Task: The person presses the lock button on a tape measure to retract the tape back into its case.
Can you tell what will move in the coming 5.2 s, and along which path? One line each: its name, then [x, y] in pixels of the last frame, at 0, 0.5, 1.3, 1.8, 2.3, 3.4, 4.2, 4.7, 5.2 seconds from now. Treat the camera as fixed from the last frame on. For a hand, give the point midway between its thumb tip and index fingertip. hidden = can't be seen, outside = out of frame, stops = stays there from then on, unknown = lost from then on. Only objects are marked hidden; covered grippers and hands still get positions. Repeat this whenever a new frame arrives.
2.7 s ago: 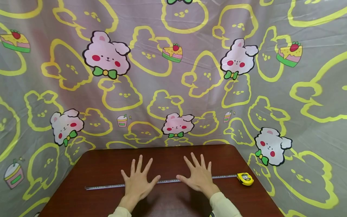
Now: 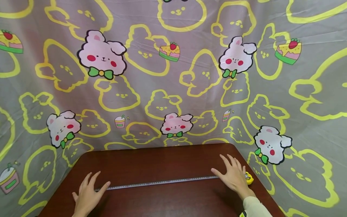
yellow tape measure: [249, 178] [249, 178] [249, 178] [243, 177] [243, 177] [245, 171] [247, 159] stops
left hand: [104, 177] [96, 180] [89, 190] [87, 191] [85, 190] [77, 180] [72, 168] stops
right hand: [216, 162] [228, 166] [238, 175] [240, 176] [240, 176] [243, 169] [246, 158] [245, 157] [243, 158]

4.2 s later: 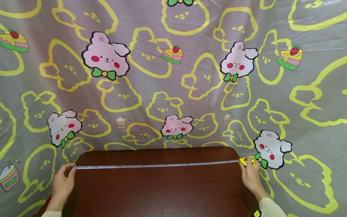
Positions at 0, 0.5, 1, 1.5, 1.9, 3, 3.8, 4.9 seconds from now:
yellow tape measure: [247, 162] [246, 161] [245, 161] [241, 163] [238, 164] [233, 166] [231, 167] [229, 169]
left hand: [72, 167] [71, 167] [72, 167] [76, 169] [78, 170] [87, 171] [89, 172] [91, 174]
right hand: [245, 161] [245, 160] [243, 161] [239, 163] [237, 163] [231, 165] [229, 166] [227, 166]

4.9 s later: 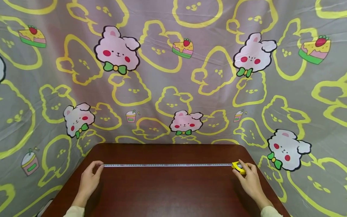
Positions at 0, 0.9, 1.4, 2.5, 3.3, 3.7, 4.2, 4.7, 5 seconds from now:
yellow tape measure: [239, 168] [236, 170] [236, 170] [232, 171] [228, 172] [227, 173] [225, 173] [223, 172] [222, 172]
left hand: [102, 165] [105, 167] [107, 166] [111, 167] [116, 168] [118, 168] [120, 168] [122, 169] [124, 169]

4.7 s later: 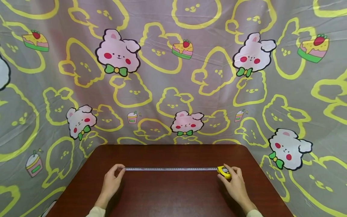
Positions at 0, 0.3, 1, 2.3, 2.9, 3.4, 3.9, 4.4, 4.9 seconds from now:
yellow tape measure: [224, 172] [223, 172] [220, 172] [214, 172] [212, 173] [209, 172] [205, 172] stops
left hand: [123, 169] [126, 170] [128, 171] [135, 171] [139, 171] [141, 170] [144, 169] stops
right hand: [222, 170] [220, 170] [217, 170] [211, 171] [209, 171] [206, 171] [202, 170] stops

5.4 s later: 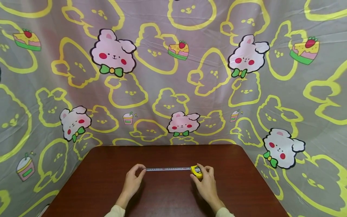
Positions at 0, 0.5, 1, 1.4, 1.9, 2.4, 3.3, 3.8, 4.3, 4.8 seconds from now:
yellow tape measure: [197, 172] [194, 172] [193, 171] [192, 171] [189, 171] [186, 172] [182, 172] [179, 172] [177, 172] [176, 172]
left hand: [145, 170] [147, 170] [150, 170] [153, 169] [155, 168] [158, 169] [163, 169] [166, 169] [170, 168] [171, 168]
right hand: [194, 170] [192, 170] [190, 170] [188, 170] [186, 170] [183, 170] [178, 171] [176, 171] [174, 171] [173, 171]

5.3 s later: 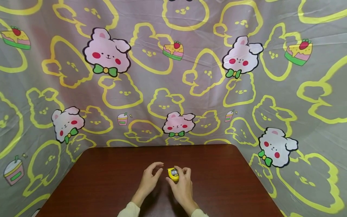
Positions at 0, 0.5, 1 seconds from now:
yellow tape measure: [173, 174] [176, 180] [174, 183]
right hand: [170, 173] [173, 179] [171, 183]

